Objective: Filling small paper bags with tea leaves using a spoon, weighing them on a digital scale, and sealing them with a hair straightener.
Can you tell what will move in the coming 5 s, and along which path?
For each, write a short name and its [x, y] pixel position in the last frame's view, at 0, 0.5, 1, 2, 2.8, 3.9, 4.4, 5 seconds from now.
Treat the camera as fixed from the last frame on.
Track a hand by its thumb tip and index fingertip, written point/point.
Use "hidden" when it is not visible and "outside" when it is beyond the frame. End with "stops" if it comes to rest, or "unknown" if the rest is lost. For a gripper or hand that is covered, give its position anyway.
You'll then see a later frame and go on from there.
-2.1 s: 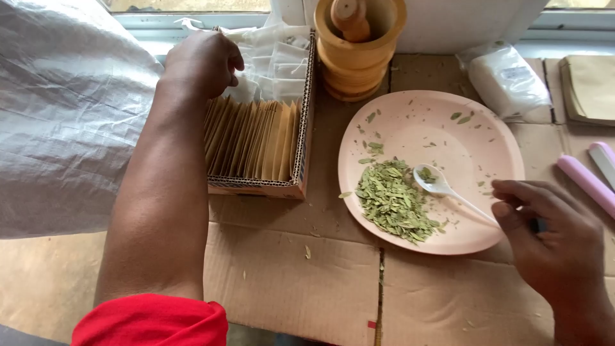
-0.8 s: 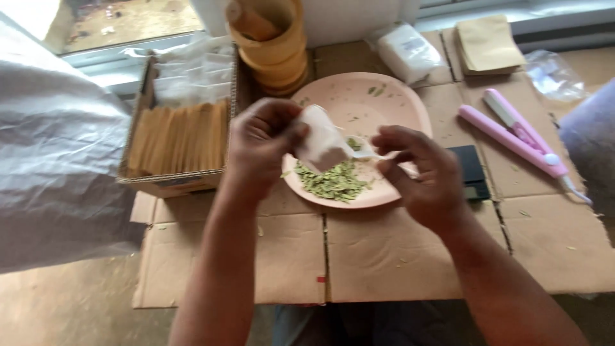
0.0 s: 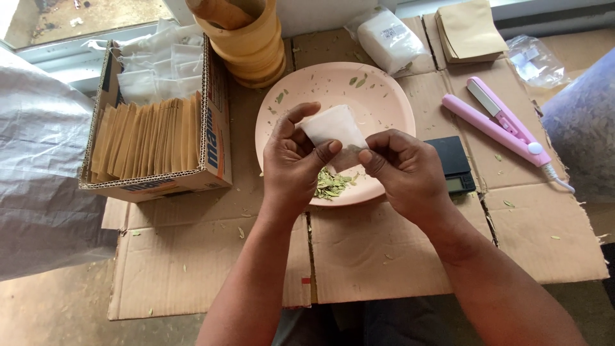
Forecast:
left hand: [338, 145]/[314, 108] [329, 136]/[311, 113] [339, 141]/[320, 117] [338, 145]/[322, 120] [317, 132]/[315, 127] [326, 137]/[323, 135] stops
right hand: [362, 151]/[360, 147] [376, 144]/[369, 141] [366, 155]/[370, 136] [381, 156]/[370, 132] [356, 164]/[356, 140] [488, 157]/[481, 145] [472, 192]/[471, 173] [476, 190]/[466, 176]

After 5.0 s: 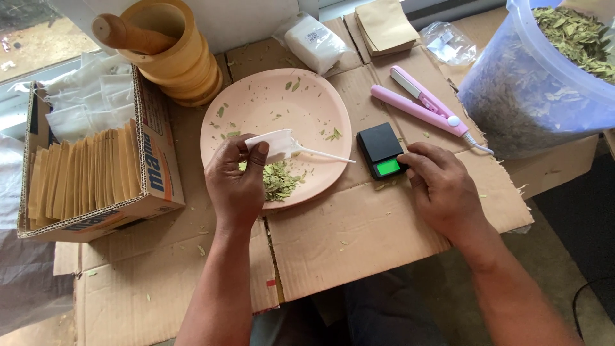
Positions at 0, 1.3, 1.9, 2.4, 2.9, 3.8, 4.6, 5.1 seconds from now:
white tea bag with leaves: [273, 144] [273, 145] [285, 151] [300, 154] [376, 127] [378, 131] stops
left hand: [263, 141]/[261, 141] [264, 142]/[262, 142] [272, 146]/[272, 146] [292, 153]/[288, 147] [280, 147]/[277, 142] stops
right hand: [409, 168]/[399, 157] [404, 170]/[405, 151] [407, 154]/[406, 133] [309, 144]/[300, 128] [386, 111]/[381, 92] [393, 115]/[388, 101] [429, 87]/[433, 76] [430, 87]/[432, 76]

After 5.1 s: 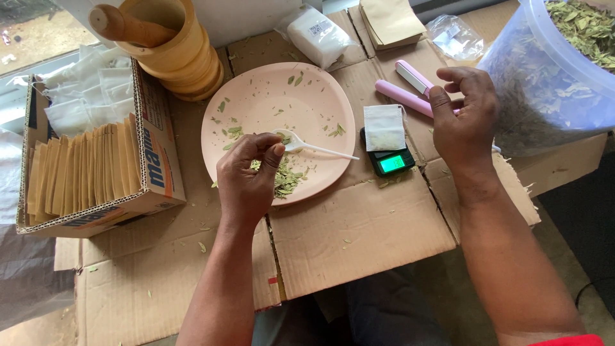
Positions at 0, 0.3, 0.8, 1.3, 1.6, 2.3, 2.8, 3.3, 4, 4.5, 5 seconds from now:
white tea bag with leaves: [384, 128] [384, 128] [384, 128] [384, 128] [384, 128] [384, 128] [385, 128] [384, 128] [266, 144] [234, 132] [255, 139]
pink hair straightener: [416, 96] [416, 96] [416, 96] [416, 96] [416, 96] [416, 96] [416, 96] [416, 96] [416, 96] [416, 95] [382, 92]
left hand: [282, 142]/[280, 138] [282, 143]/[279, 139] [282, 143]/[280, 139] [282, 143]/[280, 138] [283, 142]/[280, 138] [281, 141]/[280, 139] [281, 141]/[279, 136] [280, 143]/[277, 138] [258, 143]/[258, 133] [223, 131]/[222, 128] [245, 137]/[245, 131]
right hand: [438, 81]/[440, 69] [437, 81]/[439, 69] [435, 83]/[439, 72] [434, 83]/[437, 72] [433, 84]/[437, 74] [422, 91]/[424, 83] [385, 104]/[382, 96] [388, 100]/[383, 93] [293, 121]/[276, 96] [427, 123]/[440, 86] [409, 124]/[405, 85]

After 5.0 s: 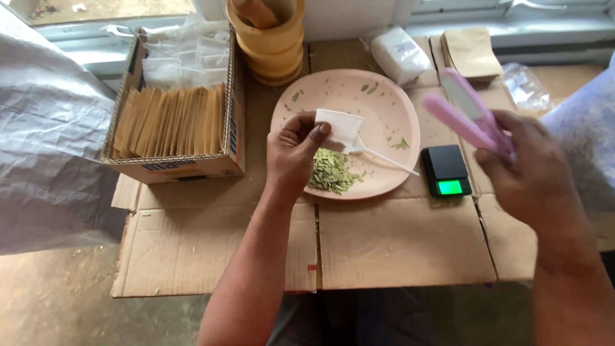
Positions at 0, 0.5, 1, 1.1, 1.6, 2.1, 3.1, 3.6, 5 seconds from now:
white tea bag with leaves: [337, 131] [345, 133] [345, 139] [345, 140] [346, 144] [346, 145] [349, 147] stops
pink hair straightener: [469, 117] [364, 134] [366, 135] [366, 135] [367, 136] [368, 136] [371, 138] stops
left hand: [328, 127]/[327, 122] [332, 130]/[336, 122] [333, 133]/[335, 121] [334, 133]/[335, 122] [335, 134]/[337, 121] [335, 135]/[336, 121] [339, 139]/[339, 124] stops
right hand: [484, 153]/[489, 117] [381, 158]/[389, 120] [384, 159]/[389, 122] [384, 158]/[389, 123] [382, 159]/[389, 125] [383, 159]/[388, 125] [384, 158]/[389, 128] stops

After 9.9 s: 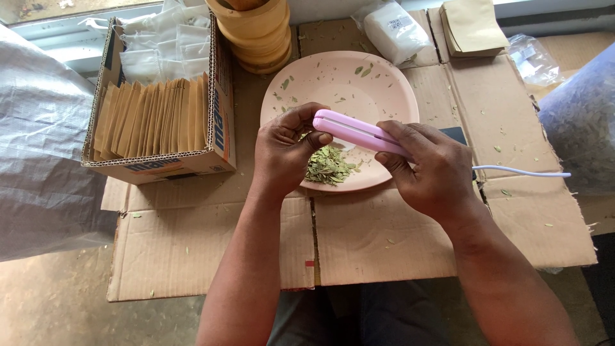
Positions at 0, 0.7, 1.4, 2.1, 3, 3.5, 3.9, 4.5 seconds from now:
white tea bag with leaves: [343, 142] [343, 142] [343, 142] [343, 143] [345, 141] [329, 123] [305, 128] [288, 178]
pink hair straightener: [364, 134] [364, 133] [364, 133] [364, 133] [366, 130] [456, 70] [480, 103] [474, 109]
left hand: [330, 136]/[326, 109] [331, 136]/[326, 110] [331, 135]/[326, 109] [331, 136]/[325, 109] [339, 142]/[327, 94] [320, 124]/[312, 99] [297, 128]/[292, 114] [282, 171]/[282, 168]
right hand: [378, 149]/[380, 122] [378, 147]/[379, 121] [377, 148]/[380, 122] [378, 148]/[380, 121] [380, 147]/[383, 121] [465, 100]/[476, 70] [488, 123]/[500, 111] [472, 124]/[502, 106]

